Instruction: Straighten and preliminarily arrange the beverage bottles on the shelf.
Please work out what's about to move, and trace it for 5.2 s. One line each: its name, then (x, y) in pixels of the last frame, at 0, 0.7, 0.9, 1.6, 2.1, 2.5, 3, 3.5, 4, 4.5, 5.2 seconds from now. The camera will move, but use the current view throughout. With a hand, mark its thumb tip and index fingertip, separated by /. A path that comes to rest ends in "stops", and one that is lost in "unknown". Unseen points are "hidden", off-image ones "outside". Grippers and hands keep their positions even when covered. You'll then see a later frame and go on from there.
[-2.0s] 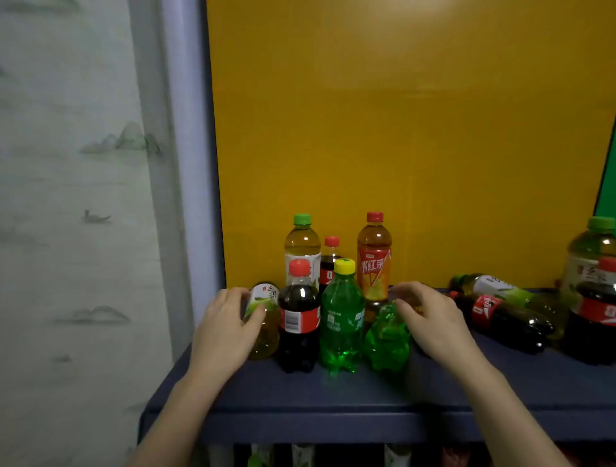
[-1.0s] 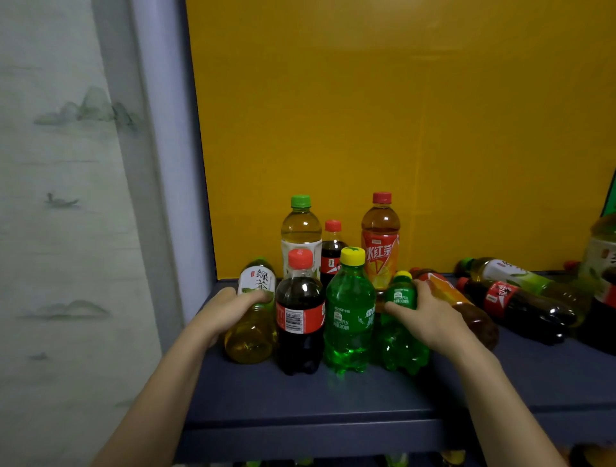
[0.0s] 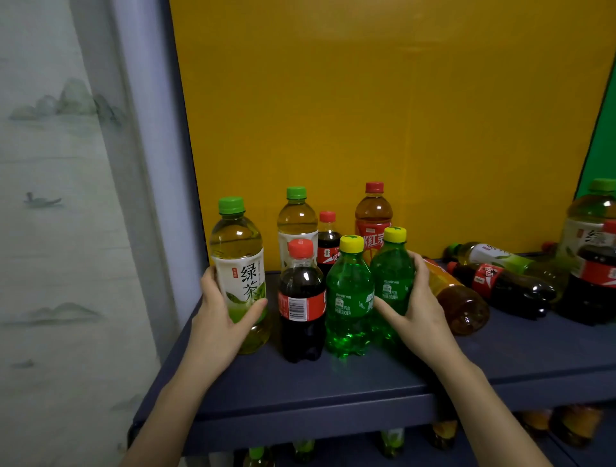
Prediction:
iced black tea bottle: (454, 297) (454, 297) (454, 297) (431, 295) (445, 260) (443, 259) (440, 263) stops
small cola bottle: (499, 287) (499, 287) (499, 287) (485, 283) (508, 275) (488, 276) (479, 279) stops
green tea bottle: (505, 264) (505, 264) (505, 264) (505, 264) (505, 264) (505, 264) (505, 264) (505, 264) (504, 267) (504, 267) (518, 236)
iced black tea bottle: hidden hidden hidden hidden hidden hidden hidden outside outside (605, 279) outside
left hand: (265, 300)/(224, 259) (495, 312)/(488, 314) (492, 275)/(480, 273) (453, 273)/(418, 281) (474, 267)/(421, 242) (472, 274)/(419, 246) (569, 288)/(572, 275) (558, 271)/(563, 264) (525, 259)/(489, 276) (531, 256)/(499, 272) (538, 240)/(499, 232)
right hand: (367, 298)/(403, 244) (528, 270)/(515, 263) (529, 270)/(516, 260) (481, 290)/(489, 263) (489, 286)/(512, 250) (481, 294)/(488, 253) (601, 296)/(592, 285) outside outside/(612, 251) (579, 268)/(576, 264) (614, 229)/(607, 218)

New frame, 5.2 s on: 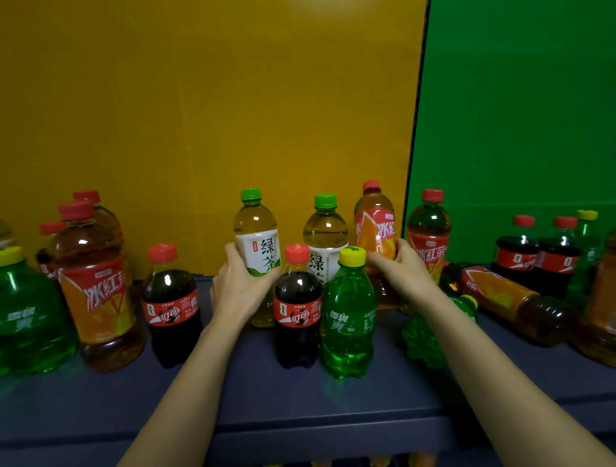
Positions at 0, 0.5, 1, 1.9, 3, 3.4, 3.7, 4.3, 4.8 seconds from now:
green tea bottle: (257, 256) (259, 260) (259, 261) (258, 239) (258, 239) (258, 239) (258, 239) (258, 239) hidden
iced black tea bottle: (376, 243) (373, 248) (377, 256) stops
green Sprite bottle: (433, 335) (433, 335) (433, 335) (433, 335) (440, 314) (430, 286) (418, 293) (424, 295) (424, 295)
iced black tea bottle: (510, 302) (510, 302) (510, 302) (510, 302) (501, 294) (500, 284) (524, 268) stops
left hand: (280, 262)/(244, 251) (280, 274)/(244, 250) (279, 276)/(243, 246) (299, 308)/(302, 310) (472, 330)/(432, 295) (467, 290)/(417, 269) (455, 294)/(401, 269) (449, 307)/(400, 276) outside/(615, 366)
right hand: (361, 251)/(379, 238) (354, 276)/(381, 234) (356, 295)/(368, 255) (462, 274)/(456, 263) (493, 300)/(501, 279) (487, 292)/(506, 274) (493, 292)/(518, 258) (526, 316)/(532, 280) outside

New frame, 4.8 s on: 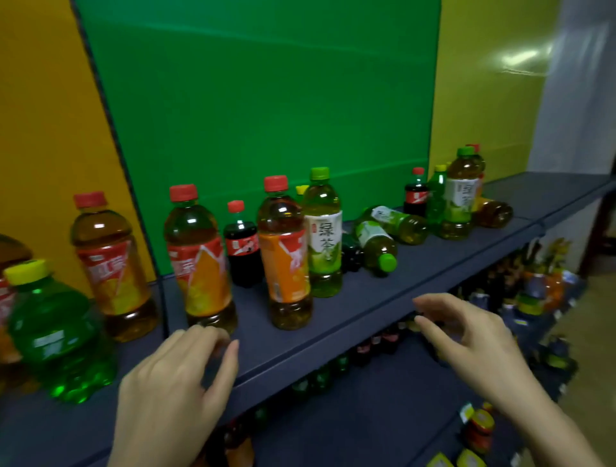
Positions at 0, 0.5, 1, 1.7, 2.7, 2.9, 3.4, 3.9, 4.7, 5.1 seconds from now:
small cola bottle: (351, 253) (351, 253) (351, 253) (342, 243) (345, 231) (348, 236) stops
green tea bottle: (375, 245) (375, 245) (375, 245) (374, 250) (384, 208) (381, 209) stops
green tea bottle: (397, 223) (397, 223) (397, 223) (397, 223) (397, 223) (397, 223) (397, 223) (396, 226) (393, 207) (409, 202)
iced black tea bottle: (492, 212) (492, 212) (492, 212) (492, 212) (492, 212) (492, 212) (492, 212) (492, 212) (485, 193) (490, 183)
left hand: (234, 341)/(228, 348) (387, 298)/(371, 308) (392, 243)/(379, 241) (359, 232)/(329, 241) (365, 229)/(330, 223) (372, 237)/(337, 227) (449, 221)/(443, 229) (415, 208)/(388, 211) (409, 202)/(389, 209) (431, 209)/(404, 200)
right hand: (414, 320)/(408, 306) (549, 282)/(542, 274) (454, 231)/(447, 225) (385, 245)/(358, 230) (387, 216)/(378, 203) (390, 218)/(374, 205) (473, 206)/(466, 206) (504, 193)/(499, 194) (482, 192)/(483, 188) (485, 197)/(493, 175)

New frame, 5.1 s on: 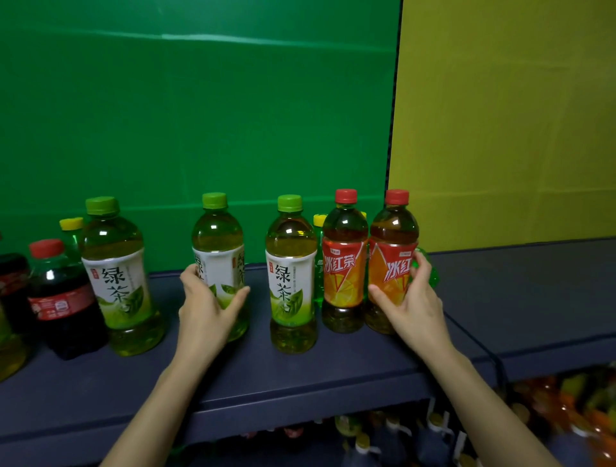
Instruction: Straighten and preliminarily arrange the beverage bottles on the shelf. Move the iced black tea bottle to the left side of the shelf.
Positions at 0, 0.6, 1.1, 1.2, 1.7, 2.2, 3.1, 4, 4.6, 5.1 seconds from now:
iced black tea bottle: (393, 262) (389, 262) (389, 262) (389, 262) (389, 262) (389, 261) (260, 330) hidden outside outside
green Sprite bottle: (428, 270) (428, 270) (411, 273) (412, 266) (431, 259) (376, 272) stops
iced black tea bottle: (345, 261) (345, 261) (345, 261) (345, 261) (345, 261) (342, 260) hidden hidden hidden outside
left hand: (246, 287)/(203, 265) (263, 288)/(261, 286) (399, 301)/(379, 285) (396, 305)/(374, 287) (378, 277)/(329, 241) (367, 268)/(327, 247) unknown
right hand: (369, 286)/(409, 249) (449, 261)/(446, 264) (393, 257)/(403, 269) (395, 254)/(405, 260) (414, 286)/(438, 233) (371, 288)/(386, 247) (248, 413)/(232, 338) unknown

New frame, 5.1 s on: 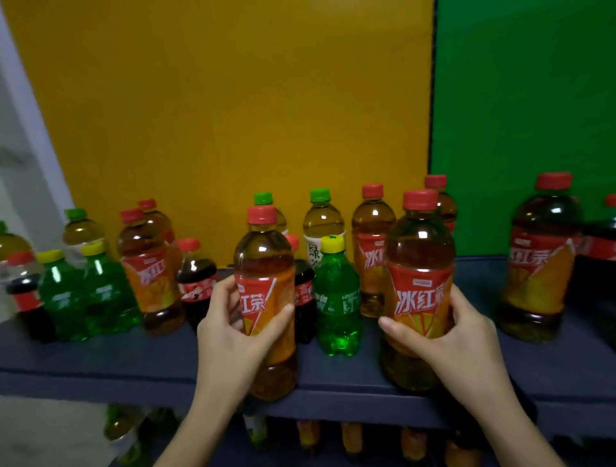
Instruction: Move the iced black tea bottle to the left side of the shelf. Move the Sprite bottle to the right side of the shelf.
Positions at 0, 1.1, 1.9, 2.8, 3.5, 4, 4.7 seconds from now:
green Sprite bottle: (412, 270) (412, 270) (404, 283) (403, 304) outside hidden hidden
iced black tea bottle: (418, 291) (461, 263) (462, 249) stops
iced black tea bottle: (265, 303) (252, 276) stops
green Sprite bottle: (337, 296) (337, 296) (336, 290) (337, 305) outside outside outside
left hand: (294, 314)/(256, 276) (272, 281)/(238, 254) (357, 308)/(316, 260) (359, 327)/(343, 287) outside unknown
right hand: (382, 331)/(408, 292) (432, 289)/(458, 261) (394, 284)/(418, 236) (374, 318)/(398, 281) outside unknown

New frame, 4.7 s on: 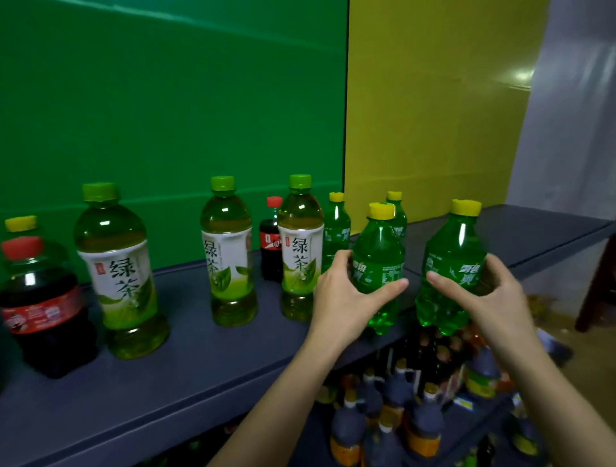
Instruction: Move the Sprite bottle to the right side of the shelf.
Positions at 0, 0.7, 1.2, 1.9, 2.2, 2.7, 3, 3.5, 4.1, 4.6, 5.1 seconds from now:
green Sprite bottle: (452, 270) (397, 241) (394, 241) (394, 241) (394, 241) hidden hidden hidden hidden hidden hidden
green tea bottle: (228, 252) (228, 252) (228, 252) (228, 252) (229, 256) (124, 309) outside hidden hidden hidden hidden
green Sprite bottle: (377, 269) (364, 249) (364, 246) (364, 246) (364, 246) hidden hidden hidden hidden hidden hidden
green tea bottle: (300, 247) (300, 247) (300, 247) (298, 247) (310, 247) (269, 256) (73, 372) hidden hidden hidden hidden
left hand: (408, 281)/(370, 257) (389, 253)/(346, 240) (395, 267)/(357, 256) (273, 257)/(197, 230) (265, 260)/(224, 244) (199, 308)/(119, 278) outside unknown
right hand: (425, 278)/(451, 257) (390, 252)/(402, 226) (420, 234)/(421, 213) (281, 275)/(299, 230) (288, 274)/(303, 243) (248, 300)/(254, 259) outside/(14, 394) unknown

